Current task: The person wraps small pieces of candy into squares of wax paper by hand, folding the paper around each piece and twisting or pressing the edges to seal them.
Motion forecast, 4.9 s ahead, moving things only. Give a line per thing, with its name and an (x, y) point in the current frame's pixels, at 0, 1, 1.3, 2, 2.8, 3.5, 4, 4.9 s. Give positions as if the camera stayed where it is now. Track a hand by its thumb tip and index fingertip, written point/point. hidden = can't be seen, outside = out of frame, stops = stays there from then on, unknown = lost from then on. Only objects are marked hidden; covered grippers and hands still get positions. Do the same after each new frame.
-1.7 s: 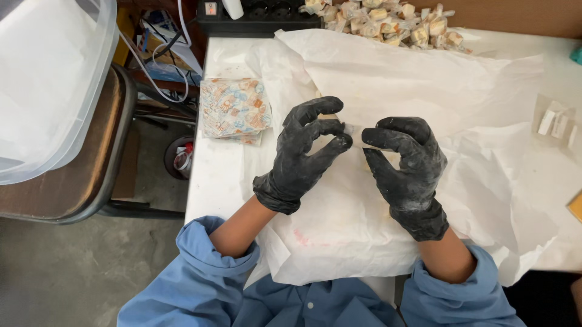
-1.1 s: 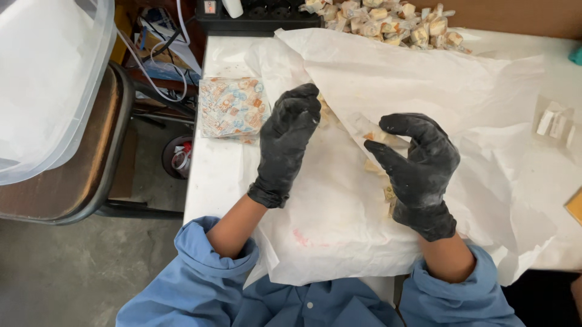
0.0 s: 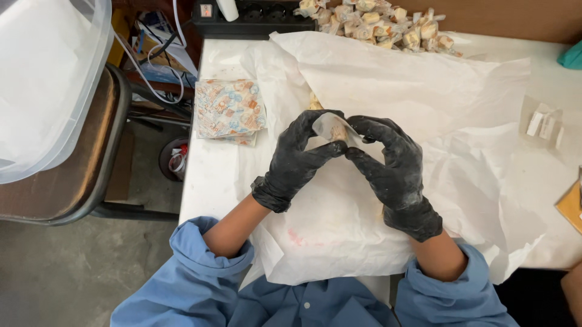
candy piece in wax paper wrapper: (337, 131) (337, 141) (324, 133) (340, 146) (347, 142) (342, 146) (342, 142) (348, 145)
left hand: (347, 145)/(336, 116) (351, 159)/(341, 133) (343, 144)/(336, 124) (351, 156)/(346, 128) (351, 148)/(345, 125) (348, 147)/(345, 136) (350, 147)/(342, 130) (352, 153)/(346, 134)
right hand: (340, 146)/(354, 121) (346, 152)/(352, 140) (347, 150)/(356, 138) (345, 149)/(358, 130) (351, 151)/(364, 130) (354, 149)/(362, 135) (351, 152)/(363, 133) (355, 150)/(368, 140)

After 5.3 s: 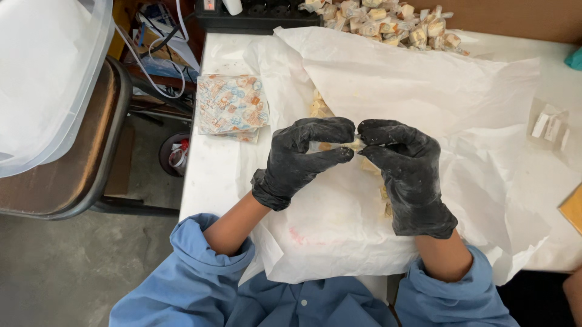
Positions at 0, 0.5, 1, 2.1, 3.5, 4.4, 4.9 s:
candy piece in wax paper wrapper: (353, 145) (349, 147) (347, 147) (350, 135) (337, 132) (348, 138) (342, 142)
left hand: (355, 152)/(346, 132) (357, 151)/(349, 129) (350, 154)/(345, 130) (352, 156)/(341, 94) (358, 141)/(349, 117) (355, 149)/(350, 119) (354, 149)/(349, 125)
right hand: (363, 150)/(372, 133) (361, 151)/(371, 133) (357, 152)/(367, 134) (367, 148)/(377, 129) (348, 150)/(361, 134) (351, 152)/(369, 127) (353, 151)/(366, 127)

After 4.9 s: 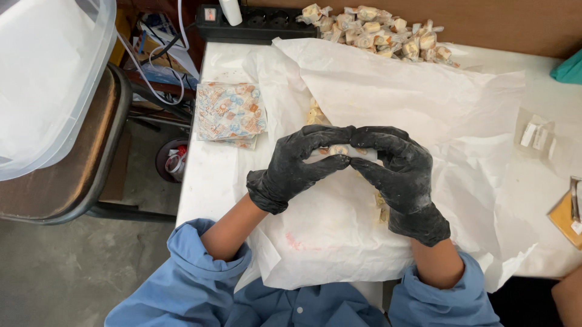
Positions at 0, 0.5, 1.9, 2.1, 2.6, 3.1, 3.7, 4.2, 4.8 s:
candy piece in wax paper wrapper: (339, 151) (340, 147) (343, 148) (345, 150) (343, 143) (334, 145) (335, 148) (338, 153) (349, 141)
left hand: (351, 158)/(346, 134) (349, 150)/(348, 133) (351, 151)/(350, 134) (350, 155)/(350, 138) (349, 145)/(348, 129) (346, 150)/(343, 134) (349, 157)/(345, 140) (348, 163)/(343, 144) (345, 147)/(340, 115)
right hand: (349, 160)/(362, 137) (346, 160)/(359, 141) (353, 162)/(361, 143) (359, 158)/(364, 144) (352, 153)/(362, 135) (346, 159)/(354, 143) (351, 163)/(361, 146) (351, 163)/(359, 146) (368, 151)/(375, 135)

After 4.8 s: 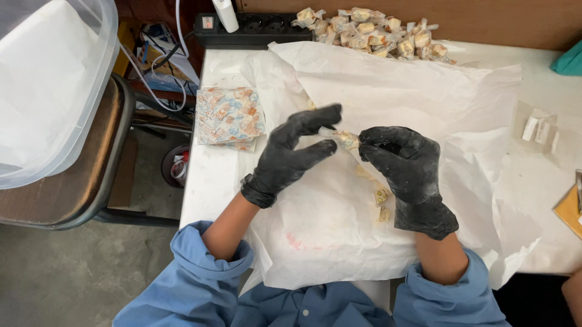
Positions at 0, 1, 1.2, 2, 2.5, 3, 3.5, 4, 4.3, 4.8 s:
candy piece in wax paper wrapper: (346, 140) (338, 142) (338, 142) (341, 145) (342, 148) (334, 145) (344, 143) (349, 146) (350, 148) (344, 137)
left hand: (341, 146)/(335, 114) (343, 150)/(338, 131) (344, 151)/(338, 131) (344, 152)/(341, 134) (340, 146)/(337, 137) (331, 140)/(329, 133) (337, 147)/(331, 130) (340, 151)/(339, 141) (344, 149)/(337, 142) (337, 138)/(334, 126)
right hand: (365, 149)/(372, 133) (351, 152)/(358, 139) (352, 150)/(359, 137) (360, 151)/(365, 139) (358, 153)/(361, 139) (345, 157)/(346, 146) (352, 149)/(363, 133) (362, 146)/(365, 134) (362, 146)/(358, 137) (358, 146)/(366, 127)

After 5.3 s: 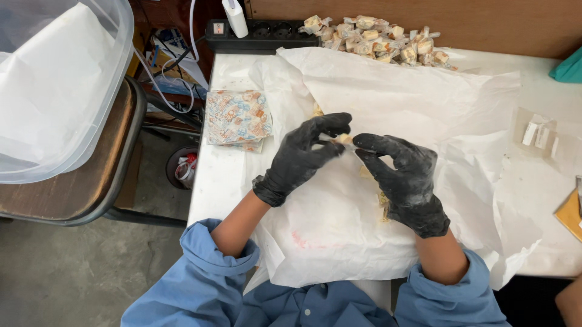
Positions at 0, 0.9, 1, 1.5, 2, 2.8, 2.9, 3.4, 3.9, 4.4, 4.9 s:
candy piece in wax paper wrapper: (343, 139) (344, 148) (345, 150) (343, 150) (341, 150) (339, 149) (337, 144) (357, 96) hidden hidden hidden
printed wax paper square: (238, 116) (238, 116) (238, 116) (238, 116) (238, 116) (238, 116) (238, 116) (238, 116) (238, 116) (239, 118) (252, 123)
left hand: (351, 144)/(346, 122) (349, 156)/(349, 139) (351, 158)/(349, 142) (351, 160)/(350, 145) (354, 159)/(349, 137) (353, 156)/(348, 137) (351, 151)/(343, 131) (330, 127)/(327, 95) (253, 97)/(262, 110) (178, 102)/(179, 78) (217, 110)/(210, 90)
right hand: (358, 147)/(365, 132) (358, 153)/(363, 142) (358, 154)/(362, 143) (359, 154)/(364, 140) (356, 156)/(362, 142) (355, 154)/(360, 141) (359, 145)/(358, 129) (387, 87)/(371, 84) (326, 128)/(319, 100) (247, 142)/(239, 123) (255, 152)/(264, 147)

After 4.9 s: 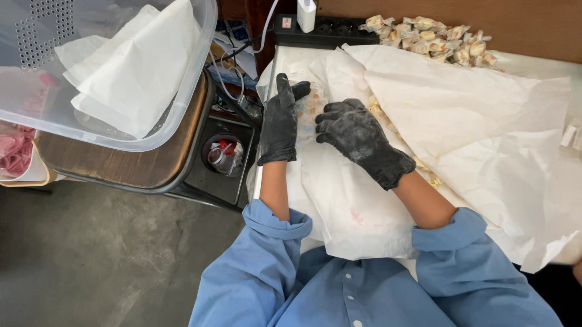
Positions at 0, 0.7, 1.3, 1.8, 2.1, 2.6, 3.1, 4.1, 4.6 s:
printed wax paper square: (309, 111) (358, 110) (385, 115) (411, 148) (411, 121) (384, 109) (385, 108) (387, 114) (384, 110)
pale yellow candy piece: (435, 181) (435, 181) (435, 181) (435, 181) (435, 181) hidden hidden (466, 179) (422, 114)
left hand: (291, 97)/(286, 78) (360, 112)/(353, 83) (348, 94)/(329, 62) (401, 145)/(402, 146) (415, 128)/(408, 115) (391, 121)/(382, 113) (388, 119)/(380, 114) (394, 121)/(382, 121) (398, 113)/(393, 105)
right hand: (315, 137)/(323, 133) (377, 115)/(389, 108) (419, 113)/(423, 103) (458, 175)/(445, 165) (445, 137)/(452, 128) (415, 191)/(424, 175) (422, 192)/(425, 178) (466, 181)/(465, 169) (421, 120)/(430, 101)

